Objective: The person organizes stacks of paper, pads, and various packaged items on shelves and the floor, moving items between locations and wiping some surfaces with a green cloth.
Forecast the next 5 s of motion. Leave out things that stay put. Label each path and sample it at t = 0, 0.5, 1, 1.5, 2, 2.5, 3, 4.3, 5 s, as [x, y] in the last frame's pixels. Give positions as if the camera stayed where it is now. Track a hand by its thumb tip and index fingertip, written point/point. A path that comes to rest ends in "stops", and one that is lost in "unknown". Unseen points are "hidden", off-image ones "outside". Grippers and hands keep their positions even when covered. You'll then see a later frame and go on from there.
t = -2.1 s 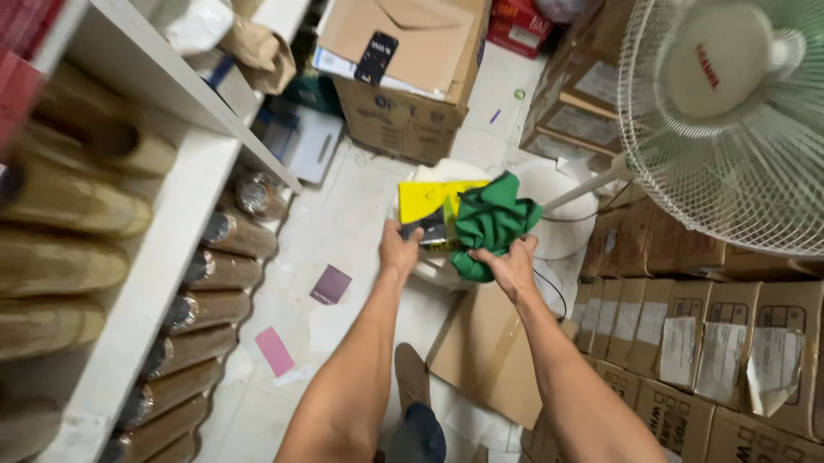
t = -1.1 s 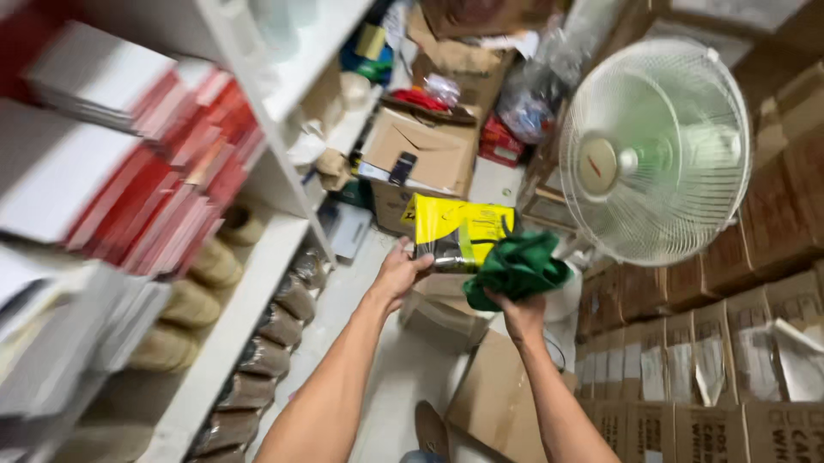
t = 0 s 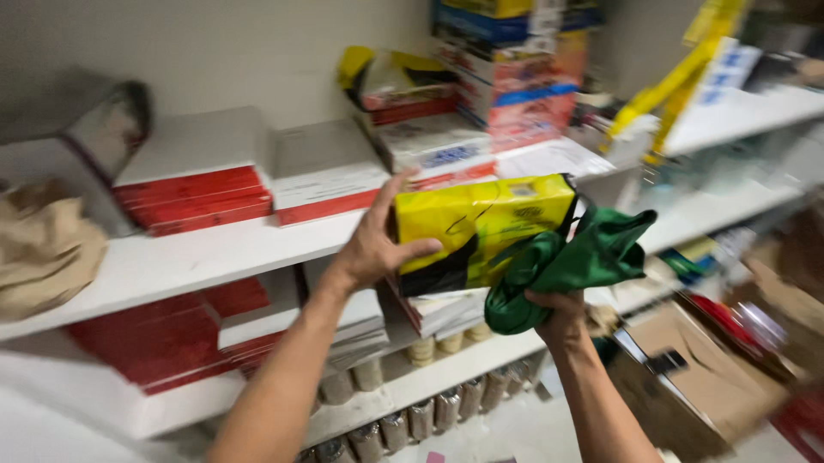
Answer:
yellow and black paper package: [483, 231] [356, 204] [338, 216] [347, 208] [330, 211] [356, 179] [334, 175] [358, 155] [330, 203]
green cloth: [566, 266] [419, 142] [350, 157] [377, 151] [348, 172] [439, 98] [364, 113] [406, 132] [416, 160]
left hand: [445, 265]/[421, 180] [341, 206]/[320, 215] [299, 209]/[304, 219] [304, 201]/[284, 208] [336, 257]/[342, 230] [341, 226]/[314, 207] [335, 202]/[310, 200] [351, 202]/[317, 171] [288, 217]/[232, 185]
right hand: [523, 272]/[537, 242] [418, 179]/[433, 146] [366, 182]/[372, 154] [388, 192]/[395, 155] [364, 220]/[367, 177] [436, 144]/[464, 97] [371, 154]/[382, 110] [398, 155]/[407, 130] [408, 169]/[399, 176]

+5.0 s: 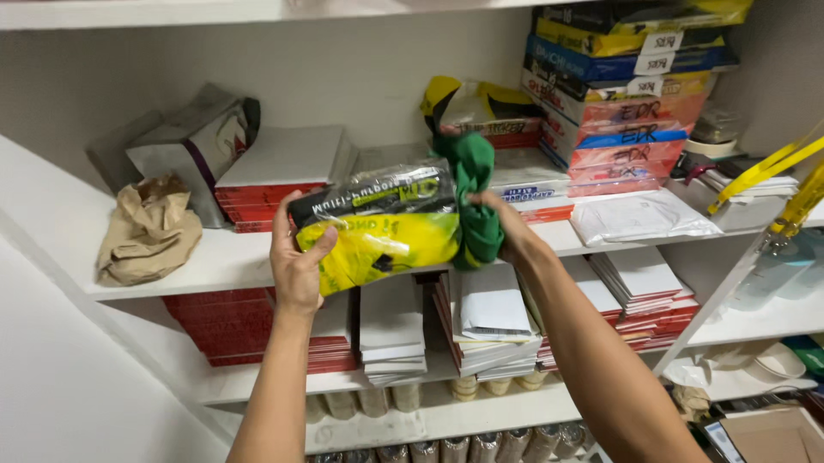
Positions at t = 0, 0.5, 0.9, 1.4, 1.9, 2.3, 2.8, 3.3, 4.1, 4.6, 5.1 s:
yellow and black paper package: [379, 228] [460, 121] [530, 131] [476, 156] [483, 172] [505, 167] [507, 158] [511, 157] [513, 158] [507, 162] [503, 156]
green cloth: [472, 195] [500, 239] [505, 237] [510, 244] [479, 223] [511, 230] [528, 216] [540, 208] [371, 176] stops
left hand: [337, 235]/[294, 200] [426, 158]/[392, 125] [487, 166]/[501, 142] [552, 118]/[540, 109] [553, 149]/[531, 148] [553, 167]/[532, 140] [473, 189]/[455, 162] [477, 190]/[461, 160] [431, 174]/[425, 167] [480, 168]/[462, 190] [458, 145]/[447, 162]
right hand: [460, 204]/[454, 209] [514, 266]/[513, 234] [516, 267]/[519, 232] [513, 272]/[515, 233] [504, 268]/[509, 248] [518, 259]/[542, 211] [522, 225]/[557, 185] [527, 223]/[542, 179] [431, 172]/[439, 159] [550, 150]/[557, 169] [556, 143]/[567, 157]

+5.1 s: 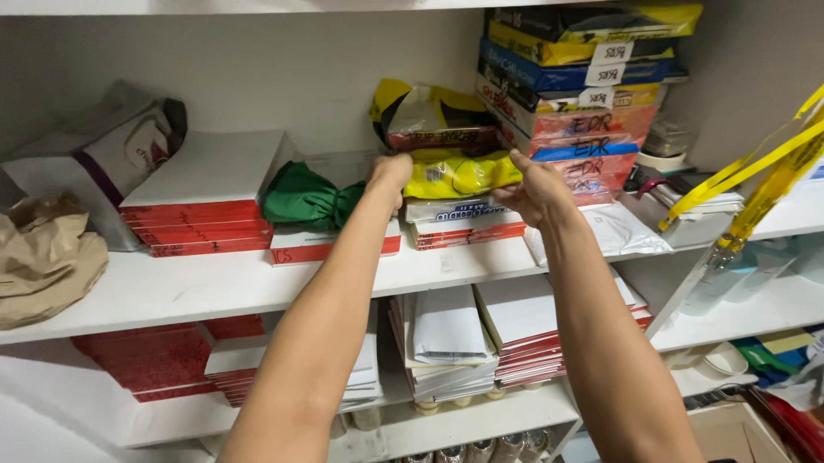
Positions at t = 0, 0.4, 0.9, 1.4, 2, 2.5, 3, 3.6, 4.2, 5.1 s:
yellow and black paper package: [460, 172] [462, 158] [455, 157] [447, 154] [466, 162] [458, 178] stops
green cloth: [313, 198] [313, 198] [313, 198] [313, 198] [313, 198] [313, 198] [313, 198] [313, 198] [421, 241] outside
left hand: [411, 159]/[401, 176] [416, 144]/[404, 152] [431, 164]/[421, 160] [412, 162]/[374, 139] [423, 159]/[401, 137] [437, 136]/[407, 162] [424, 151]/[402, 160] [426, 206]/[418, 177] [407, 270]/[418, 236] outside
right hand: [516, 158]/[528, 171] [486, 134]/[478, 157] [479, 163]/[484, 171] [497, 158]/[505, 154] [537, 152]/[539, 141] [502, 202]/[518, 172] [505, 194]/[524, 178] [461, 242]/[484, 201] [417, 315]/[496, 279] outside

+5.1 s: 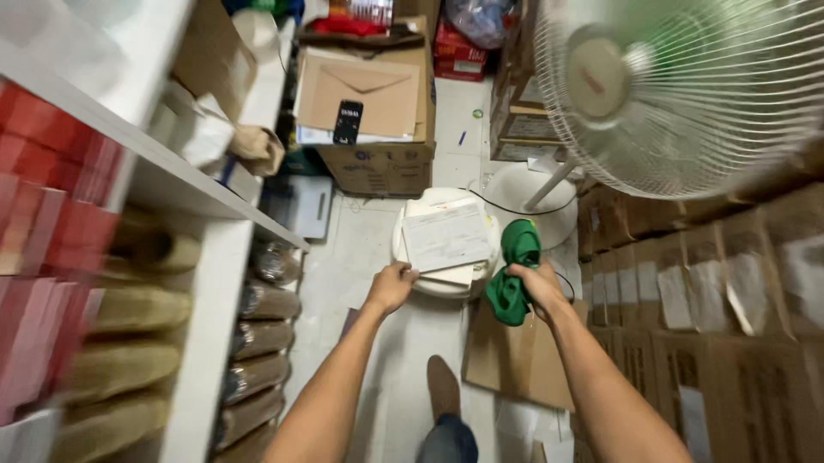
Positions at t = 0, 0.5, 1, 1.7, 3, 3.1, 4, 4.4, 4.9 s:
green cloth: [514, 270] [475, 267] [478, 264] [464, 281] hidden hidden hidden hidden hidden
stack of white printed forms: [447, 237] [441, 239] [441, 244] [434, 258] hidden hidden hidden hidden hidden
left hand: [427, 272]/[419, 267] [425, 254]/[400, 250] [429, 251]/[416, 251] [424, 273]/[418, 267] unknown
right hand: [501, 277]/[519, 262] [463, 283]/[489, 255] [467, 276]/[481, 262] [457, 300]/[468, 272] unknown

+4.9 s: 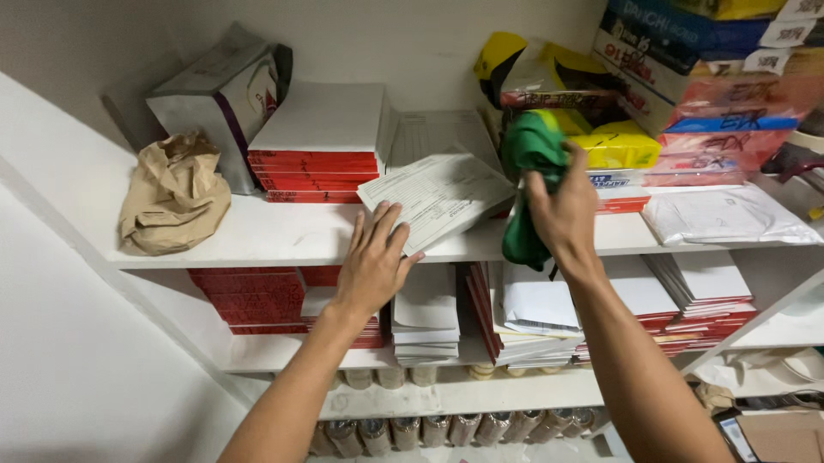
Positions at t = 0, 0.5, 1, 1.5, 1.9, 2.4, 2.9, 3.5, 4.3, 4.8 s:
green cloth: [533, 174] [436, 184] [459, 158] [459, 158] [588, 124] [415, 199] [395, 197] [451, 182] [467, 156] [467, 156]
stack of white printed forms: [435, 199] [410, 217] [418, 208] [423, 205] [436, 166] [449, 202] [449, 200] [416, 230] [405, 104] [589, 142]
left hand: [427, 261]/[408, 234] [422, 266]/[415, 235] [401, 263]/[416, 226] [401, 249]/[413, 226] [412, 185]/[386, 158] [376, 193]/[359, 202] [386, 218]/[372, 206] [393, 215]/[354, 210] [410, 178]/[405, 137] [573, 198]/[605, 190]
right hand: [532, 181]/[563, 152] [444, 215]/[433, 168] [455, 177]/[460, 145] [455, 174]/[460, 141] [586, 139]/[643, 117] [413, 214]/[420, 179] [392, 224]/[400, 183] [446, 212]/[454, 170] [546, 72]/[474, 131] [674, 95]/[588, 123]

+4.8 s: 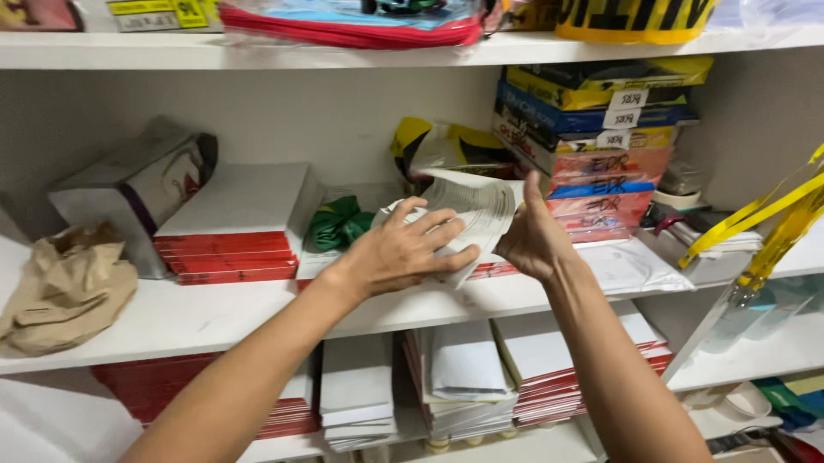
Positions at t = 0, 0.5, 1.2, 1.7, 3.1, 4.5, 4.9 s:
green cloth: [340, 225] [340, 225] [340, 225] [340, 225] [378, 231] outside outside
stack of white printed forms: [461, 216] [470, 171] [447, 128] [447, 141] [458, 149] hidden hidden
left hand: [452, 268]/[480, 258] [428, 223]/[444, 213] [403, 99]/[405, 142] [416, 148]/[410, 152] [375, 253]/[372, 233] outside outside
right hand: [531, 172]/[473, 196] [501, 165]/[494, 165] [474, 109]/[477, 114] [492, 162]/[502, 164] [689, 385]/[669, 338] outside outside

